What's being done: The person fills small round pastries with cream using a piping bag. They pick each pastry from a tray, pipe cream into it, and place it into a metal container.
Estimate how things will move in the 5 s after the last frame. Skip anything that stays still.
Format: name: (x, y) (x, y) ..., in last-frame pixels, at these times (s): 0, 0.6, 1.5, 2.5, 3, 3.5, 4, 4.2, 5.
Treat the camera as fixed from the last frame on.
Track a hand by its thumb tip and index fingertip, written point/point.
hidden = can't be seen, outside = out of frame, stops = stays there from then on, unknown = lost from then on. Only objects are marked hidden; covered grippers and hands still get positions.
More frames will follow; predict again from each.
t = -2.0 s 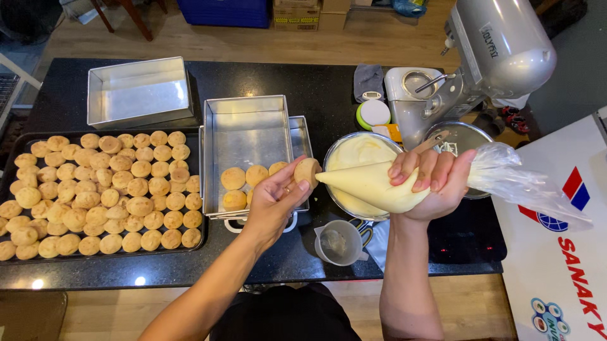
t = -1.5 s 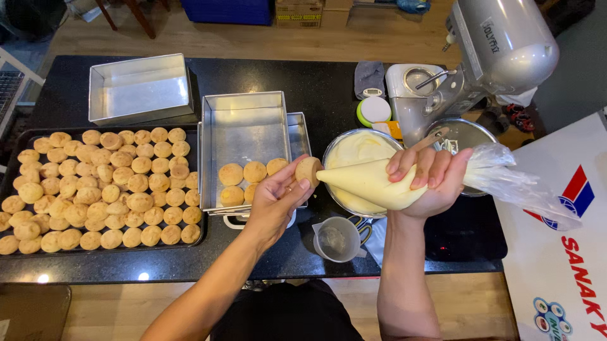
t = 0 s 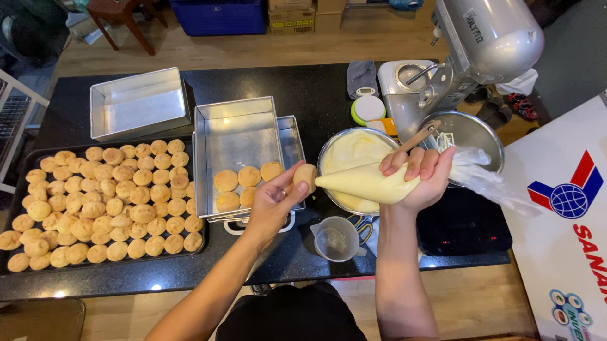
cream-filled piping bag: (394, 180) (394, 175) (410, 171) (382, 167) (401, 171) (391, 172) (409, 193) (412, 191) (400, 178)
small round pastry: (305, 177) (304, 170) hidden (259, 145) stops
small round pastry: hidden hidden hidden hidden hidden hidden (87, 168) (229, 150) (319, 166)
left hand: (304, 187)/(303, 164) (298, 176)/(300, 160) (286, 136)/(279, 117) (424, 183)/(436, 162) (126, 170)/(118, 164) (105, 218)/(98, 213) (100, 181)/(94, 181) (223, 161)/(218, 145) (309, 173)/(315, 155)
right hand: (457, 153)/(426, 176) (456, 159)/(428, 173) (464, 143)/(440, 158) (373, 154)/(369, 144) (420, 155)/(405, 149) (418, 157)/(396, 151) (452, 195)/(431, 186) (461, 196)/(431, 189) (465, 167)/(420, 181)

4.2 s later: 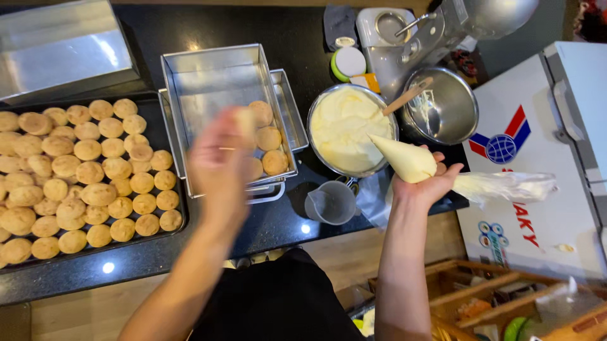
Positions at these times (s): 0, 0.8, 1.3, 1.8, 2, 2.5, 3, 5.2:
cream-filled piping bag: (419, 165) (434, 156) (431, 155) (430, 154) (428, 155) (427, 158) (432, 158) hidden
small round pastry: (245, 128) (348, 145) (348, 148) (346, 149) (347, 150) (347, 151) (353, 153) (239, 127)
left hand: (239, 142)/(230, 123) (339, 153)/(338, 132) (346, 159)/(341, 135) (344, 159)/(340, 136) (345, 159)/(340, 137) (345, 159)/(338, 137) (351, 160)/(346, 143) (68, 179)/(62, 181)
right hand: (465, 168)/(440, 162) (499, 146)/(454, 160) (492, 132)/(457, 160) (486, 132)/(451, 158) (481, 131)/(447, 158) (476, 132)/(447, 160) (482, 136)/(457, 157) unknown

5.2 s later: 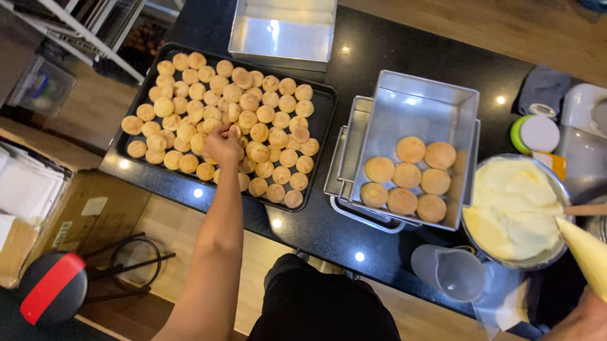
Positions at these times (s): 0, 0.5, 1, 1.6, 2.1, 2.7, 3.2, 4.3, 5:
cream-filled piping bag: hidden (589, 277) outside outside outside outside outside outside (574, 312)
small round pastry: (226, 133) (416, 184) (524, 244) (517, 242) (515, 245) (513, 244) (513, 240) (519, 242) (507, 220)
left hand: (232, 128)/(228, 127) (399, 187)/(410, 164) (514, 246)/(530, 226) (509, 256)/(523, 231) (509, 256)/(521, 233) (507, 253)/(521, 233) (506, 251)/(516, 229) (522, 253)/(520, 233) (505, 229)/(504, 207)

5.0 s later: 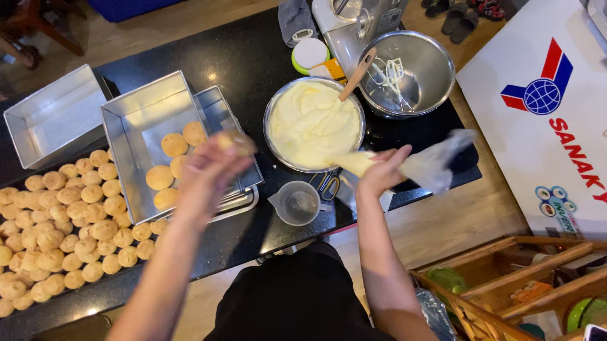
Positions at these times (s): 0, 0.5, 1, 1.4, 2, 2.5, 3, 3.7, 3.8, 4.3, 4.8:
cream-filled piping bag: (375, 165) (365, 158) (358, 140) (329, 120) (243, 130) (252, 147) (277, 145) (271, 143) (270, 144) (275, 148) (296, 146)
small round pastry: (235, 145) (137, 157) (127, 161) stops
small round pastry: hidden hidden hidden (54, 243) (91, 191) (172, 172) (202, 166) (204, 164) (205, 164) (207, 166) (218, 164)
left hand: (230, 153)/(229, 137) (135, 171)/(134, 144) (21, 206)/(14, 199) (74, 240)/(64, 237) (81, 206)/(82, 187) (164, 189)/(170, 155) (201, 181)/(200, 147) (205, 178)/(203, 146) (205, 177)/(203, 146) (208, 179)/(204, 147) (225, 176)/(219, 146)
right hand: (409, 147)/(392, 161) (417, 142)/(395, 155) (396, 118)/(381, 136) (356, 88)/(342, 101) (277, 79)/(259, 105) (306, 90)/(284, 139) (321, 89)/(310, 139) (319, 91)/(301, 138) (313, 91)/(297, 139) (315, 94)/(303, 140) (338, 99)/(322, 135)

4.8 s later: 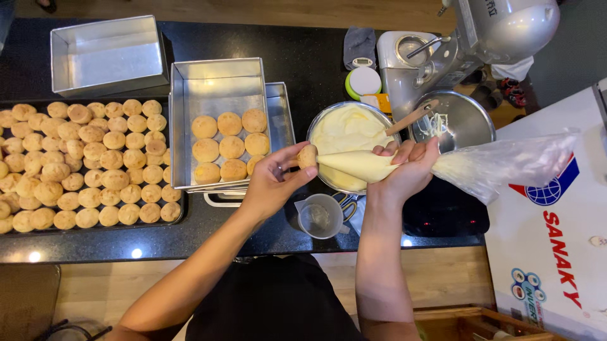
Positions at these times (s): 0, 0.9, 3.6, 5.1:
cream-filled piping bag: (384, 166) (403, 167) hidden (335, 152)
small round pastry: (307, 158) (310, 152) (244, 98) (244, 98)
small round pastry: hidden hidden (50, 152) (259, 154)
left hand: (312, 172)/(309, 142) (307, 161)/(309, 143) (49, 150)/(38, 146) (258, 165)/(257, 131)
right hand: (442, 139)/(415, 164) (456, 157)/(429, 170) unknown

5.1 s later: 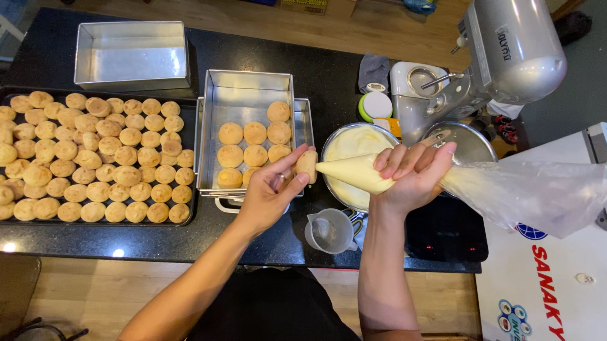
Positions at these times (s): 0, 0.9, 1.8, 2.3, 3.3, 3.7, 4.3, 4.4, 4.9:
cream-filled piping bag: (381, 172) (379, 175) (393, 180) (402, 191) (431, 202) (425, 202) (418, 225) (428, 230) (432, 196)
small round pastry: (307, 167) (310, 169) (322, 171) (332, 176) (369, 183) (365, 184) (353, 176) (309, 138) (276, 112)
left hand: (307, 177)/(306, 145) (311, 179)/(310, 149) (324, 187)/(320, 153) (335, 191)/(331, 158) (371, 194)/(367, 176) (368, 191)/(363, 176) (351, 186)/(348, 164) (314, 153)/(308, 123) (289, 113)/(294, 91)
right hand: (458, 148)/(420, 176) (444, 143)/(413, 168) (462, 156)/(428, 181) (459, 162)/(436, 176) (487, 189)/(456, 206) (474, 197)/(451, 208) (464, 220)/(450, 226) (482, 227)/(457, 235) (473, 171)/(455, 179)

